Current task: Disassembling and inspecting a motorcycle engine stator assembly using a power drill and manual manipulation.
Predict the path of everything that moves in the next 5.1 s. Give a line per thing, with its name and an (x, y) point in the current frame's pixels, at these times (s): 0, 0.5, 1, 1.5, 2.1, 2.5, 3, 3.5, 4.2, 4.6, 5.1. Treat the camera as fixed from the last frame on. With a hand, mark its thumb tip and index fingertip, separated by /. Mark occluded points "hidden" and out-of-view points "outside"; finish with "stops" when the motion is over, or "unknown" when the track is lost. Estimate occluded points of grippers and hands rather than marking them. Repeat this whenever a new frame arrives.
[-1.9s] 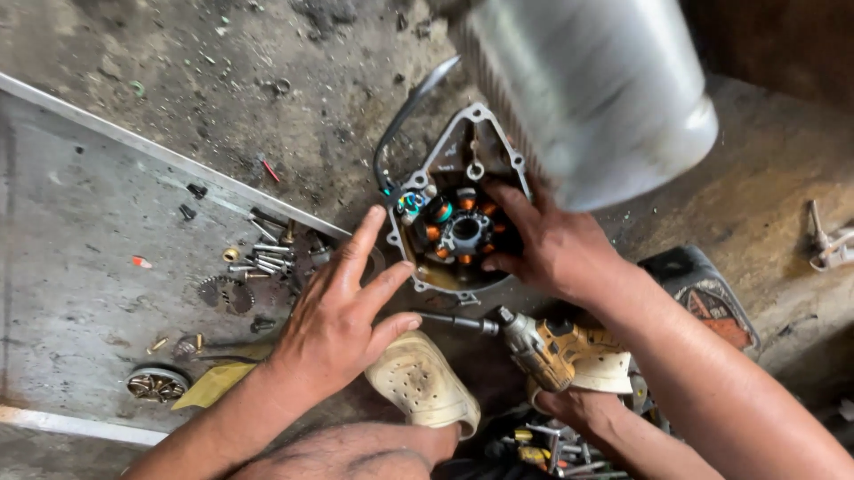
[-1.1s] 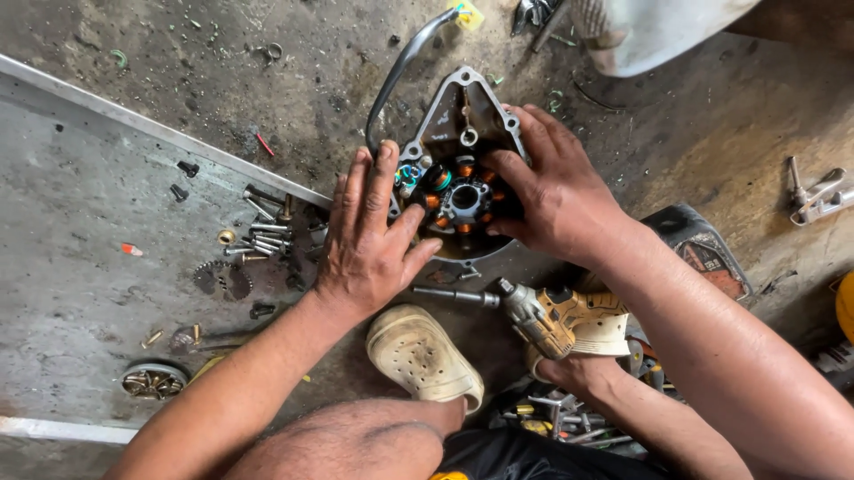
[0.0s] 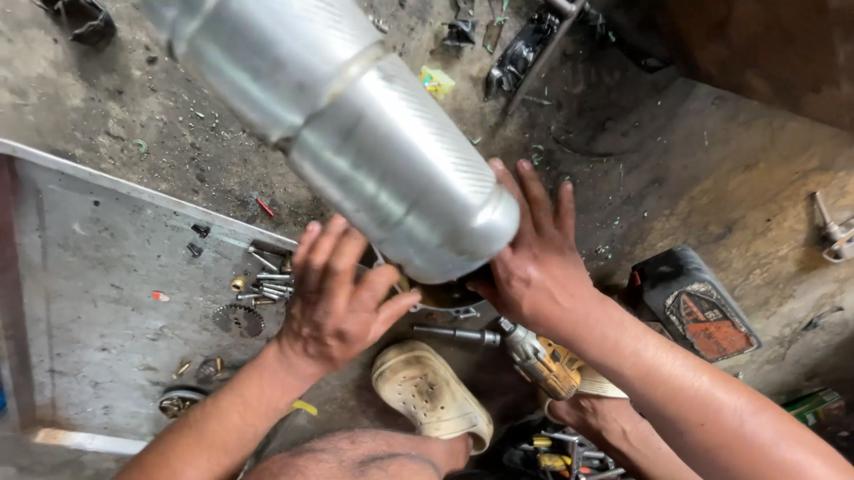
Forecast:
stator with copper coils: (441, 257) (431, 269) (424, 255) (419, 257) (417, 252) (413, 251) (434, 266) (448, 249) stops
triangular metal engine cover: (447, 289) (422, 246) (427, 251) (428, 255) (429, 247) (433, 241) (423, 249) (443, 230) stops
left hand: (421, 294)/(384, 269) (377, 308)/(321, 253) (423, 312)/(379, 262) (425, 312)/(376, 265) (427, 310)/(378, 258) (429, 307)/(379, 255) (423, 312)/(393, 265) (416, 262)/(402, 259) (419, 289)/(416, 221) (418, 283)/(415, 220) (421, 278)/(421, 215)
right hand: (464, 281)/(476, 192) (441, 277)/(444, 249) (417, 282)/(420, 219) (406, 268)/(421, 233) (410, 267)/(419, 233) (400, 256)/(422, 234) (473, 295)/(436, 231) (481, 275)/(471, 214) (482, 285)/(473, 217) stops

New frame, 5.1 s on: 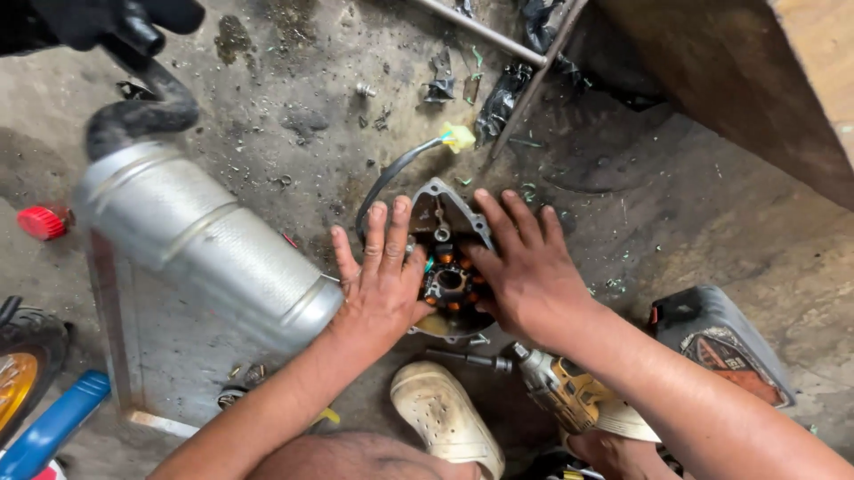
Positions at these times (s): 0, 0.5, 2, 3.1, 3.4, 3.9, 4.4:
stator with copper coils: (450, 280) (431, 290) (449, 285) (464, 276) (464, 278) (450, 283) (462, 272)
left hand: (427, 302)/(421, 246) (423, 341)/(383, 295) (413, 270)/(447, 238) (449, 259)/(444, 249) (434, 266)/(442, 251) (406, 274)/(413, 263) (388, 285)/(427, 242)
right hand: (483, 309)/(470, 251) (455, 319)/(434, 259) (460, 298)/(442, 258) (462, 332)/(443, 250) (460, 330)/(443, 250) (474, 321)/(440, 247) (499, 303)/(453, 242)

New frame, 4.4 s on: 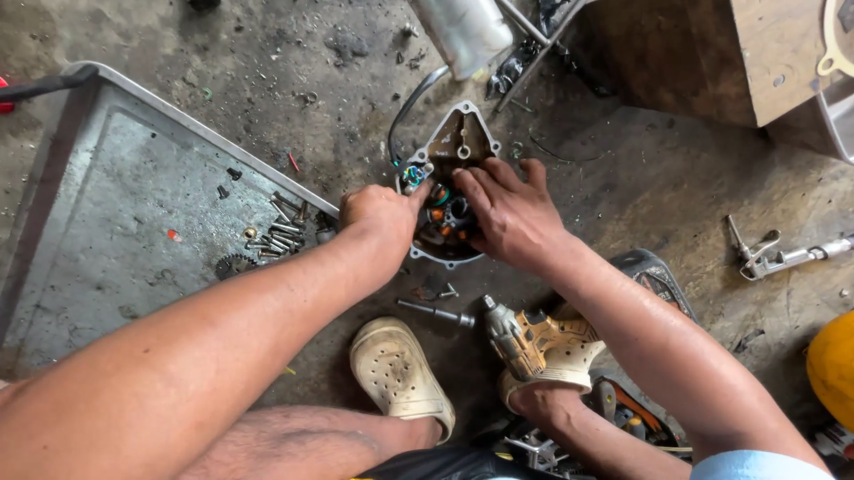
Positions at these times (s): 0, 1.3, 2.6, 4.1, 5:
left hand: (387, 215)/(423, 187) (438, 180)/(405, 191) (412, 190)/(419, 187) (426, 181)/(425, 195) (423, 192)/(430, 191)
right hand: (482, 245)/(460, 173) (475, 253)/(453, 181) (459, 250)/(456, 175) (448, 253)/(456, 185) (444, 246)/(456, 177)

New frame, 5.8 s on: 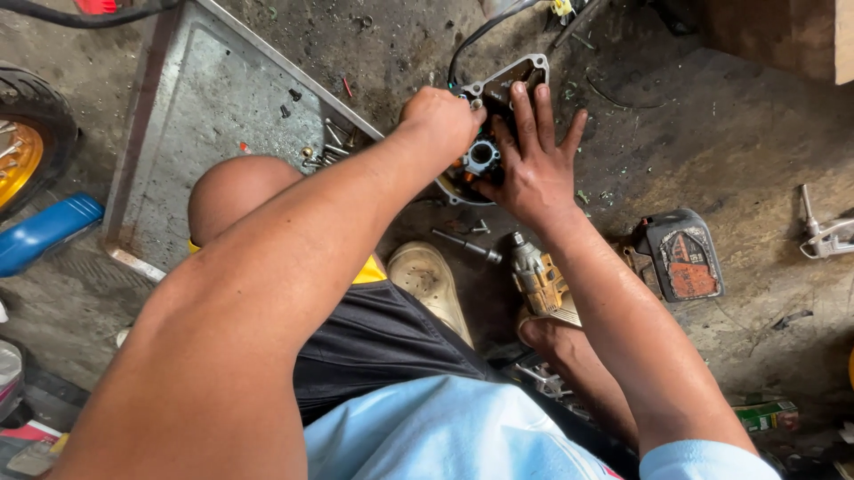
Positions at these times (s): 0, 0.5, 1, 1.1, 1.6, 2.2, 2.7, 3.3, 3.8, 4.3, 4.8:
left hand: (452, 127)/(482, 111) (454, 130)/(470, 122) (457, 134)/(471, 124) (462, 129)/(472, 119) (454, 128)/(472, 115) (450, 157)/(479, 104) (466, 170)/(461, 119) (472, 175)/(467, 118) (485, 179)/(476, 110) (487, 176)/(479, 110) (480, 176)/(483, 109)
right hand: (475, 183)/(496, 115) (496, 186)/(490, 108) (490, 181)/(490, 104) (486, 179)/(488, 112) (495, 186)/(485, 111) (489, 183)/(487, 109) (497, 182)/(486, 112) (491, 183)/(489, 112) (474, 173)/(494, 112) (474, 175)/(494, 111) (492, 179)/(492, 109)

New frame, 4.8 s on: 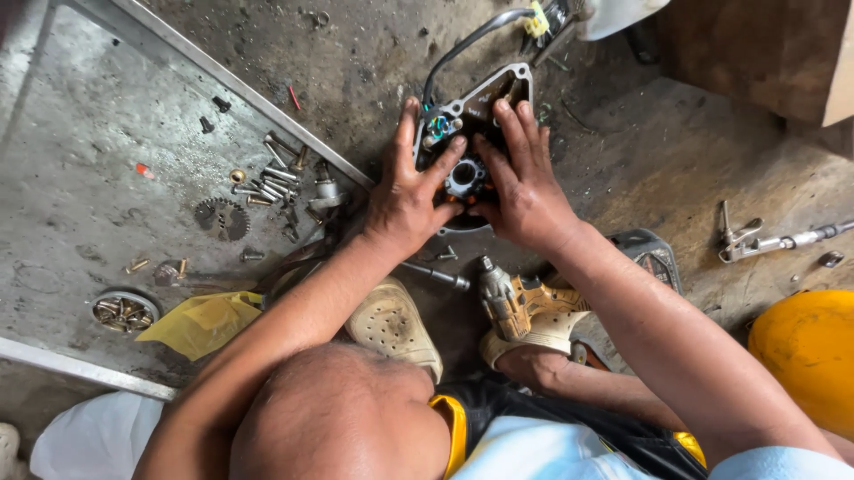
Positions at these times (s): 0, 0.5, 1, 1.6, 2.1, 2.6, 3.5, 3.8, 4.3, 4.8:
small silver bolt: (447, 255) (451, 256) (463, 229) (483, 187) hidden hidden hidden hidden hidden hidden
small dark bolt: hidden hidden (449, 253) (449, 253) (449, 253) (449, 253) (449, 253) (449, 253) (455, 245) (456, 200)
left hand: (457, 208)/(466, 138) (457, 203)/(464, 141) (461, 204)/(465, 140) (434, 191)/(463, 135) (426, 187)/(463, 136) (454, 203)/(461, 143) (454, 206)/(459, 141) (451, 208)/(457, 144) stops
right hand: (471, 211)/(477, 139) (452, 268)/(455, 257) (442, 277)/(453, 274) (482, 191)/(477, 189) (482, 187)/(478, 188) (489, 180)/(496, 190) (476, 184)/(498, 166) (490, 181)/(498, 158) (448, 272)/(460, 252) (463, 200)/(462, 191)

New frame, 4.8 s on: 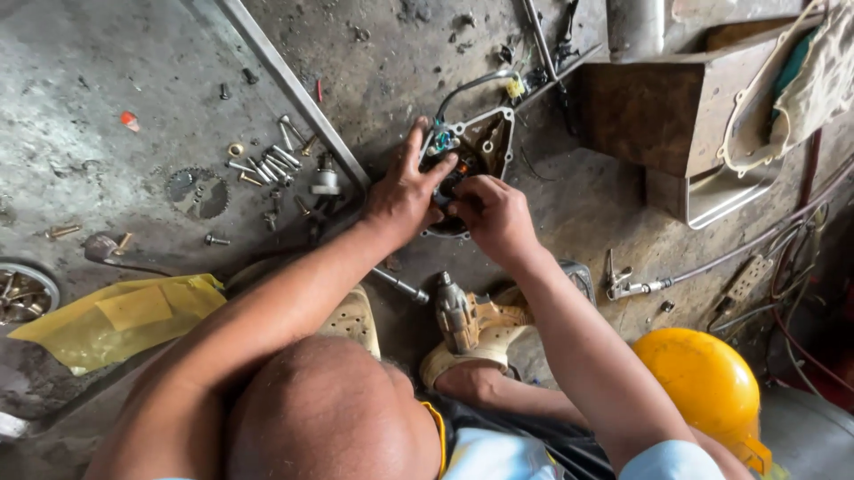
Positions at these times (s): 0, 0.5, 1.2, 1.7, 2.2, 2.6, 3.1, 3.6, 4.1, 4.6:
left hand: (434, 216)/(450, 161) (438, 214)/(454, 162) (450, 164)/(425, 115) (440, 214)/(457, 161) (431, 203)/(449, 156) (427, 196)/(447, 161) (429, 194)/(454, 161) (426, 196)/(455, 162) (437, 216)/(451, 160) (440, 216)/(455, 160)
right hand: (455, 202)/(458, 192) (448, 201)/(445, 191) (448, 190)/(458, 181) (446, 199)/(458, 188) (448, 197)/(464, 188) (443, 200)/(454, 191) (441, 202)/(450, 197) (439, 200)/(449, 192) (472, 189)/(482, 179) (480, 192)/(463, 145)

